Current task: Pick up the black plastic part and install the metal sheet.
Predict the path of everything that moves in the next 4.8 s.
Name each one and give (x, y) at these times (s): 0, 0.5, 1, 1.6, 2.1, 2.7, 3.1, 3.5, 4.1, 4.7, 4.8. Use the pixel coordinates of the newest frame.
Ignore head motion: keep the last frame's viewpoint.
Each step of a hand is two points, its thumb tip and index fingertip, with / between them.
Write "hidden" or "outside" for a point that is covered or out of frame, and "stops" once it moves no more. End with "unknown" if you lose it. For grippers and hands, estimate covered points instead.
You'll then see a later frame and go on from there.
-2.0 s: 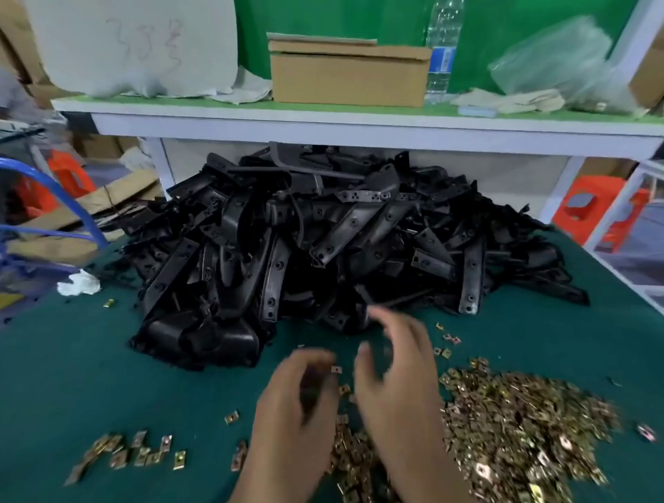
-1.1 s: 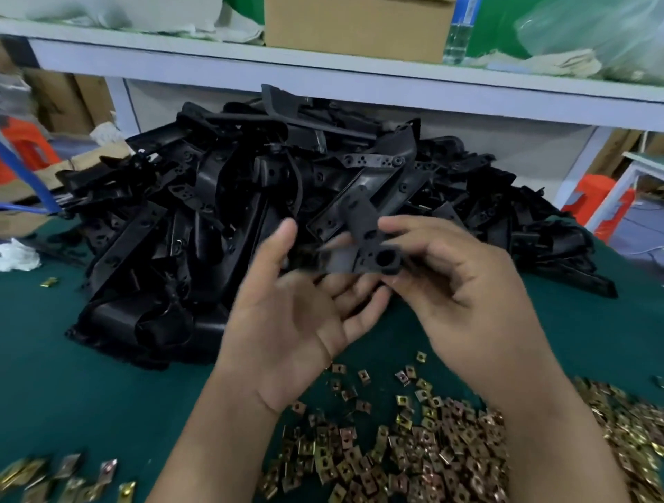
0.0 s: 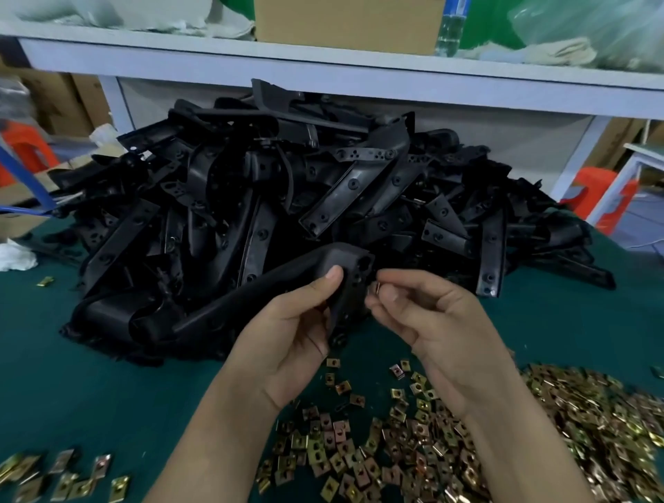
black plastic bracket: (285, 282) (298, 284) (307, 291) (308, 292) (305, 291) (304, 289) (260, 283) (269, 284) (286, 285) (295, 281) (301, 278)
brass metal clip: (376, 288) (381, 284) (384, 284) (387, 284) (381, 291) (352, 273) (335, 261) (338, 258) (343, 258) (363, 265) (367, 257)
brass metal clip: hidden hidden hidden hidden hidden hidden (334, 403) (340, 368) (352, 302) hidden hidden
left hand: (340, 273)/(366, 269) (354, 273)/(379, 273) (361, 275)/(390, 283) (362, 277)/(393, 284) (360, 277)/(388, 287) (365, 287)/(382, 295) (313, 256)/(339, 247) (318, 265)/(345, 251) (328, 265)/(362, 276) (345, 269)/(372, 268) (346, 265)/(368, 259)
right hand: (383, 296)/(373, 278) (390, 269)/(375, 288) (395, 268)/(376, 294) (397, 268)/(380, 296) (385, 275)/(379, 301) (375, 287)/(375, 323) (323, 393)/(331, 387) (358, 319)/(357, 317) (360, 309)/(350, 293) (350, 306)/(359, 269) (358, 297)/(368, 252)

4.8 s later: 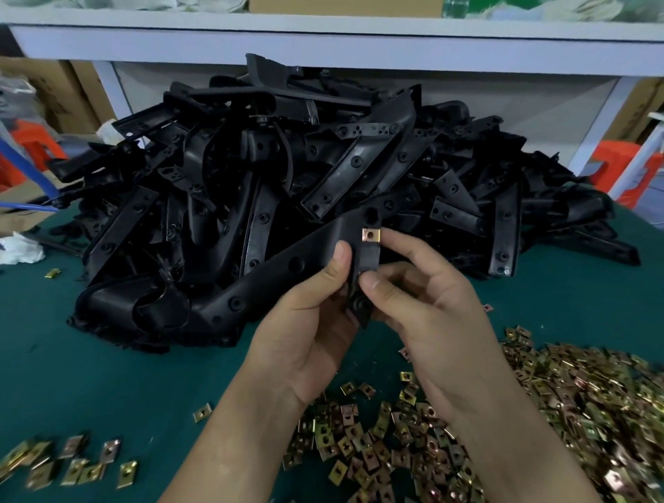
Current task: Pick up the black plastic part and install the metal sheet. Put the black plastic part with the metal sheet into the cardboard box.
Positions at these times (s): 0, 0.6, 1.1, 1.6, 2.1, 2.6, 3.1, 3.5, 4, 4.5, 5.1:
black plastic bracket: (301, 259) outside outside hidden hidden hidden hidden hidden hidden hidden hidden
black plastic bracket: hidden hidden hidden hidden hidden hidden (373, 343) (321, 334) (325, 355) (339, 358) (341, 370)
black plastic bracket: (351, 167) (351, 167) (351, 167) (351, 167) (351, 167) (314, 196) (282, 273) stops
brass metal clip: (370, 235) outside hidden hidden hidden hidden hidden hidden hidden hidden hidden
brass metal clip: hidden hidden hidden hidden hidden hidden hidden hidden (415, 353) (418, 329) (423, 285)
left hand: (348, 244)/(372, 238) outside outside (610, 416)/(661, 391) (316, 272)/(299, 233) (306, 267)/(292, 236) (368, 258)/(399, 280) (340, 264)/(365, 272) (359, 288)/(376, 272) (372, 290)/(386, 294) (389, 321)/(397, 308)
right hand: (362, 277)/(370, 229) outside outside outside (339, 248)/(360, 170) (422, 195)/(426, 156) (403, 296)/(401, 265) (409, 356)/(408, 328) (422, 357)/(416, 353) (428, 330)/(423, 325) (433, 280)/(408, 277)

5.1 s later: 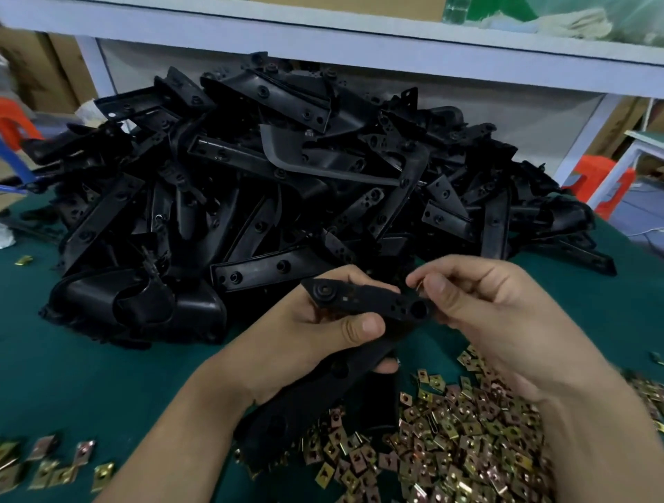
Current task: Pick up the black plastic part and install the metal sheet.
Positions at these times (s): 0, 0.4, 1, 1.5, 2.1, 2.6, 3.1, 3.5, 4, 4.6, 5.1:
black plastic bracket: (334, 371) (339, 382) (349, 408) (335, 365) (328, 343) (352, 396) (353, 393) (353, 392) (356, 440) (366, 371) outside
brass metal clip: (419, 288) (412, 288) (401, 288) (393, 288) (379, 267) (429, 345) (431, 348) (433, 348) (456, 425) (444, 330) hidden
left hand: (385, 323)/(392, 310) (390, 343)/(388, 339) (400, 382)/(392, 377) (378, 305)/(371, 300) (342, 276)/(369, 279) (388, 346)/(386, 342) (394, 350)/(400, 342) (394, 350)/(398, 347) (400, 394)/(417, 388) (381, 341)/(399, 318) outside
right hand: (431, 283)/(404, 279) (425, 306)/(410, 318) (428, 366)/(413, 367) (459, 256)/(442, 261) (444, 282)/(433, 289) (415, 316)/(388, 292) (405, 311)/(389, 295) (401, 312)/(386, 300) (423, 372)/(394, 344) (406, 294)/(391, 273) outside

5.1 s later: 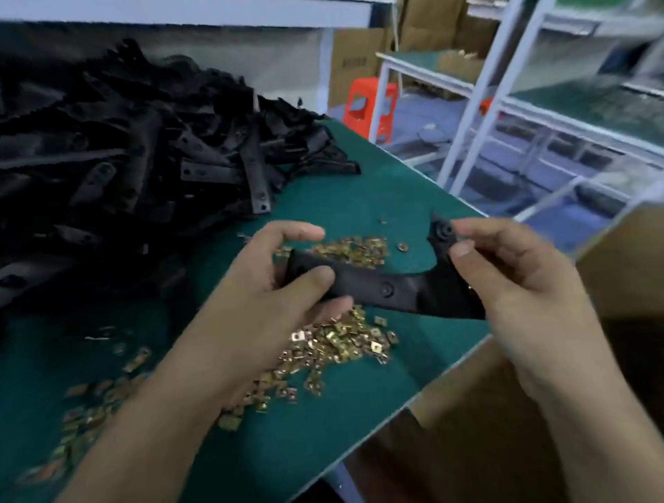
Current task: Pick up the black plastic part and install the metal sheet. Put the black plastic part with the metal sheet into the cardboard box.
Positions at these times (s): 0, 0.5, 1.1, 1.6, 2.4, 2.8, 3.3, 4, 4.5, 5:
black plastic bracket: (392, 289) outside hidden hidden hidden hidden hidden hidden hidden hidden
black plastic bracket: (168, 324) (168, 324) (168, 324) (168, 291) (113, 298) (91, 314) (94, 328) (111, 340) (108, 339) (102, 333)
brass metal clip: hidden hidden hidden (233, 273) (171, 224) hidden hidden (140, 231) (133, 241) (126, 252)
left hand: (328, 269)/(326, 238) (541, 469)/(524, 406) (198, 296)/(150, 284) (194, 297)/(135, 280) (118, 241)/(104, 238) (69, 242)/(98, 288) (108, 263)/(112, 268) (130, 283)/(138, 284) (131, 282)/(137, 278) (117, 272)/(128, 267)
right hand: (451, 241)/(442, 228) outside/(566, 491) (264, 275)/(271, 241) (242, 277)/(219, 274) (176, 229)/(164, 218) (159, 254)/(146, 257) (171, 256)/(155, 251) (146, 238)/(143, 235) (130, 247)/(136, 247) (114, 262)/(123, 257)

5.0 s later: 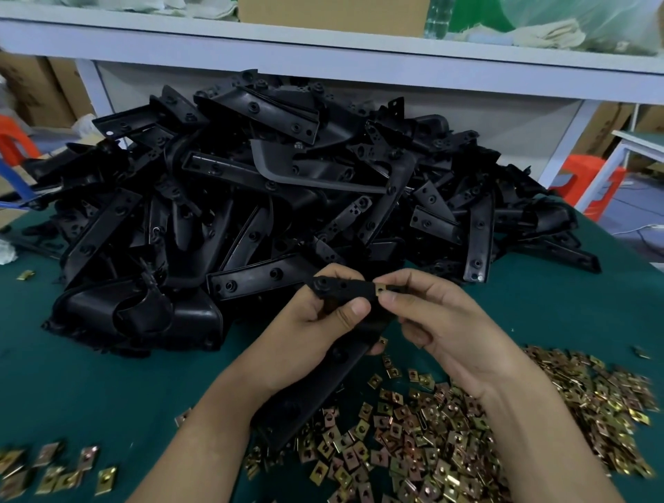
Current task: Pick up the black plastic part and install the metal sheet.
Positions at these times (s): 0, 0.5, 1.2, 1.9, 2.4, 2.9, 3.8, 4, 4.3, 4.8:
black plastic bracket: (334, 358) (335, 362) (336, 363) (345, 371) (349, 390) (351, 397) (354, 395) (357, 387) (356, 386) (393, 297)
brass metal clip: (381, 289) (387, 294) (384, 300) (401, 314) (413, 342) (421, 352) hidden hidden hidden hidden
brass metal clip: hidden hidden hidden hidden (383, 312) (385, 321) (380, 330) (376, 316) (374, 315) (391, 307)
left hand: (364, 304)/(366, 300) (370, 309)/(376, 298) (367, 307)/(376, 311) (365, 320)/(391, 320) (378, 338)/(403, 342) (382, 349)/(400, 353) (386, 343)/(373, 336) (383, 333)/(371, 337) (383, 328)/(370, 330) (272, 232)/(362, 242)
right hand: (371, 297)/(372, 292) (418, 304)/(401, 264) (403, 306)/(383, 302) (390, 306)/(381, 288) (385, 296)/(373, 316) (380, 303)/(379, 330) (376, 303)/(360, 336) (389, 282)/(367, 318) (383, 284)/(363, 316) (425, 277)/(412, 276)

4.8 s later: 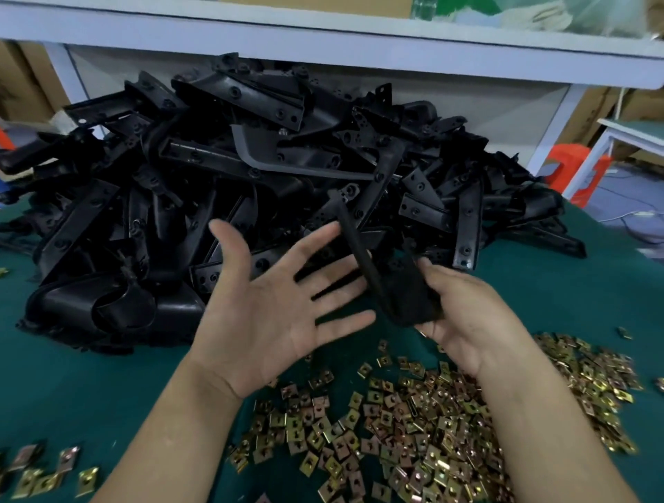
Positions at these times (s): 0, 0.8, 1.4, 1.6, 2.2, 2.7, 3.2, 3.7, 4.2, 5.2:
black plastic bracket: (382, 285) (345, 290) (325, 290) (322, 287) (314, 283) (314, 282) (308, 280) (396, 287) outside hidden
brass metal clip: (379, 295) (407, 282) (394, 272) (386, 267) (382, 260) (386, 267) (375, 257) (470, 262) outside hidden
brass metal clip: hidden hidden hidden (408, 295) (403, 296) (394, 298) (385, 300) hidden hidden hidden
left hand: (252, 218)/(349, 229) (352, 280)/(347, 245) (363, 281)/(334, 284) (378, 305)/(326, 278) (375, 301)/(340, 266) (374, 308)/(343, 282) (368, 295)/(333, 281) (373, 268)/(337, 217) outside outside
right hand: (413, 264)/(400, 263) (394, 338)/(392, 341) (398, 305)/(392, 295) (408, 311)/(397, 289) (408, 291)/(391, 307) (404, 310)/(406, 330) (402, 296)/(374, 291) (482, 305)/(468, 247) outside outside

